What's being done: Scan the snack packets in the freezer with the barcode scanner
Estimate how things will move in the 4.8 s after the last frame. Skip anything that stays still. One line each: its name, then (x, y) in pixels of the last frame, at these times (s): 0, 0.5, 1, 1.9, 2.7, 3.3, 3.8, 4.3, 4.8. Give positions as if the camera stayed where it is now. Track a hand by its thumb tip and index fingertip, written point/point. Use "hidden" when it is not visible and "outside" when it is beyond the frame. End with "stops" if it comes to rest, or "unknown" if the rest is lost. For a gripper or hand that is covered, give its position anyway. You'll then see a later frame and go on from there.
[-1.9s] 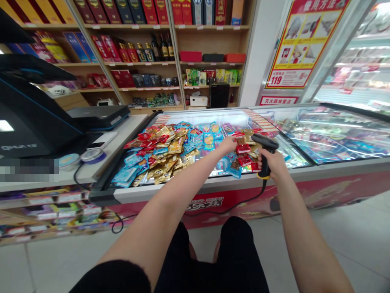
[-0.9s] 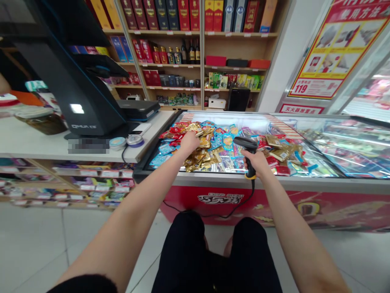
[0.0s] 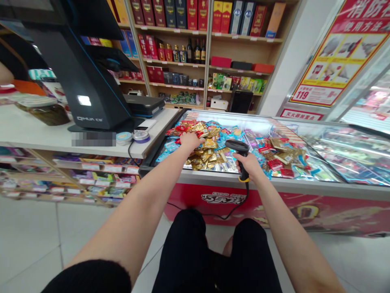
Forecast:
black and yellow barcode scanner: (239, 152) (239, 154) (236, 154) (238, 154) (243, 152) (243, 152) (258, 154) (287, 154) (264, 153)
gold snack packet: hidden (196, 141) (210, 139) (216, 138) (223, 136) (226, 134) (234, 144) (260, 142) hidden
left hand: (205, 139)/(194, 136) (197, 141)/(193, 140) (207, 140)/(204, 139) (212, 138)/(211, 138) (221, 136)/(217, 136) (219, 135)/(218, 134) (233, 143)/(230, 141) (254, 147)/(255, 145) (228, 142)/(230, 138)
right hand: (230, 155)/(237, 158) (230, 156)/(236, 158) (228, 159)/(235, 160) (233, 162)/(238, 162) (240, 159)/(241, 158) (240, 160)/(241, 158) (252, 159)/(256, 160) (278, 155)/(283, 159) (256, 156)/(261, 158)

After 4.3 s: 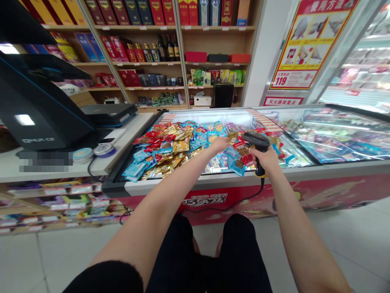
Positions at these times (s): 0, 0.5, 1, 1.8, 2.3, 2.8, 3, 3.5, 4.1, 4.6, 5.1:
black and yellow barcode scanner: (258, 147) (234, 150) (205, 152) (203, 153) (205, 152) (206, 151) (207, 151) (219, 151) (268, 146) (264, 149) (235, 148)
blue snack packet: hidden hidden hidden (164, 144) (176, 145) (181, 143) (184, 143) (195, 143) (233, 138) hidden hidden
left hand: (228, 144)/(230, 141) (201, 143)/(203, 138) (172, 147)/(164, 149) (165, 152)/(160, 148) (176, 147)/(171, 149) (180, 148)/(175, 150) (181, 147)/(177, 149) (191, 147)/(189, 147) (236, 139)/(229, 135) (241, 162)/(232, 144) (200, 145)/(196, 139)
right hand: (249, 150)/(254, 154) (226, 155)/(233, 156) (198, 157)/(204, 158) (196, 160)/(202, 160) (197, 158)/(203, 158) (200, 158)/(205, 160) (201, 158)/(206, 160) (213, 157)/(218, 157) (259, 148)/(264, 152) (254, 152)/(260, 155) (227, 153)/(233, 155)

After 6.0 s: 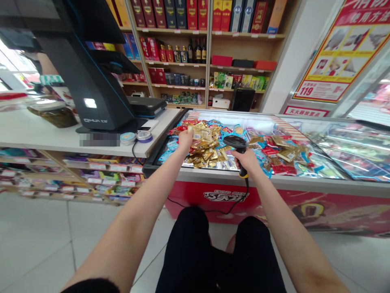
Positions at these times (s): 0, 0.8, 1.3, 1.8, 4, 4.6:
black and yellow barcode scanner: (238, 147) (234, 149) (231, 151) (227, 154) (282, 150) (240, 149)
gold snack packet: (200, 133) (205, 140) (205, 146) (206, 140) (255, 139) hidden
left hand: (195, 131)/(195, 132) (202, 144)/(200, 137) (201, 144)/(197, 141) (203, 144)/(197, 141) (249, 140)/(251, 138) (203, 143)/(203, 143)
right hand: (231, 153)/(236, 154) (226, 154)/(231, 156) (225, 157)/(229, 157) (222, 162)/(227, 159) (273, 152)/(279, 157) (232, 154)/(237, 155)

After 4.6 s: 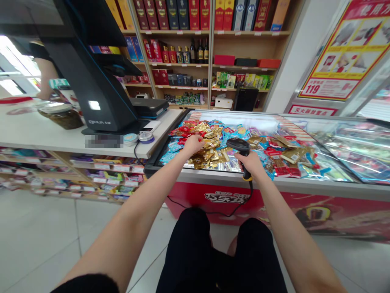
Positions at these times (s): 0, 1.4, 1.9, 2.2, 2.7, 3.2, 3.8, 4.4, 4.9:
black and yellow barcode scanner: (241, 151) (236, 150) (242, 151) (267, 153) (302, 154) (289, 153) (241, 152) (236, 153) (238, 153)
gold snack packet: (207, 143) (214, 138) (218, 139) (237, 144) (278, 142) hidden hidden hidden hidden
gold snack packet: hidden hidden hidden hidden hidden hidden (206, 147) (198, 139) (211, 142)
left hand: (204, 144)/(204, 144) (209, 142)/(207, 145) (213, 142)/(209, 147) (236, 143)/(233, 145) (273, 145)/(271, 141) (247, 147)/(246, 140) (208, 152)/(203, 149) (195, 138)/(196, 143) (208, 142)/(206, 140)
right hand: (232, 155)/(238, 157) (230, 156)/(235, 156) (236, 157)/(240, 158) (258, 155)/(264, 157) (291, 155)/(297, 157) (278, 155)/(284, 158) (234, 157)/(239, 158) (229, 159)/(234, 159) (230, 158)/(235, 158)

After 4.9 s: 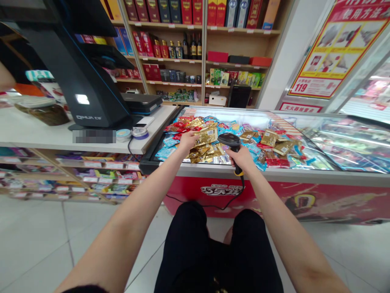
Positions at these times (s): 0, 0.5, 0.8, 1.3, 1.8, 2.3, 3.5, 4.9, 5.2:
black and yellow barcode scanner: (232, 146) (233, 146) (235, 145) (239, 145) (244, 144) (246, 144) (278, 147) (232, 147) (232, 147)
gold snack packet: (207, 136) (210, 138) (211, 138) (215, 137) (221, 137) (223, 137) (254, 140) hidden hidden
gold snack packet: hidden hidden hidden hidden hidden hidden hidden (201, 143) (206, 135)
left hand: (203, 136)/(201, 135) (206, 137)/(204, 135) (208, 137)/(206, 135) (211, 138)/(210, 135) (217, 136)/(216, 134) (219, 137)/(218, 133) (244, 141)/(246, 137) (196, 142)/(200, 142) (200, 137)/(201, 142)
right hand: (225, 151)/(230, 151) (228, 152)/(232, 153) (229, 152)/(233, 153) (233, 151)/(237, 154) (238, 150)/(242, 152) (241, 150)/(244, 152) (268, 149)/(273, 153) (225, 153)/(230, 154) (226, 152)/(232, 153)

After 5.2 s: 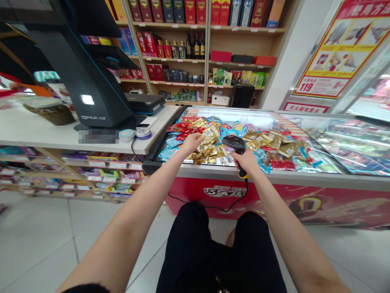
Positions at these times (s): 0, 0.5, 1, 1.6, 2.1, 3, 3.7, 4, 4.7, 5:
black and yellow barcode scanner: (236, 148) (235, 149) (236, 149) (247, 148) (290, 148) (268, 149) (234, 150) (234, 150) (236, 148) (237, 148)
gold snack packet: (209, 136) (211, 139) (214, 140) (224, 140) (262, 136) hidden hidden hidden hidden hidden
gold snack packet: hidden hidden hidden hidden hidden hidden (205, 149) (205, 149) (211, 134) (213, 139)
left hand: (203, 138)/(204, 142) (206, 142)/(205, 140) (207, 143)/(208, 140) (218, 142)/(218, 140) (258, 137)/(256, 135) (226, 139)/(229, 136) (199, 148)/(197, 140) (201, 150)/(200, 142) (205, 143)/(206, 138) (203, 149)/(210, 144)
right hand: (230, 154)/(236, 155) (229, 156)/(234, 156) (231, 157)/(236, 157) (242, 156)/(246, 157) (279, 151)/(284, 154) (260, 152)/(265, 154) (228, 156)/(232, 156) (228, 156)/(232, 156) (230, 154)/(235, 155) (230, 154)/(236, 155)

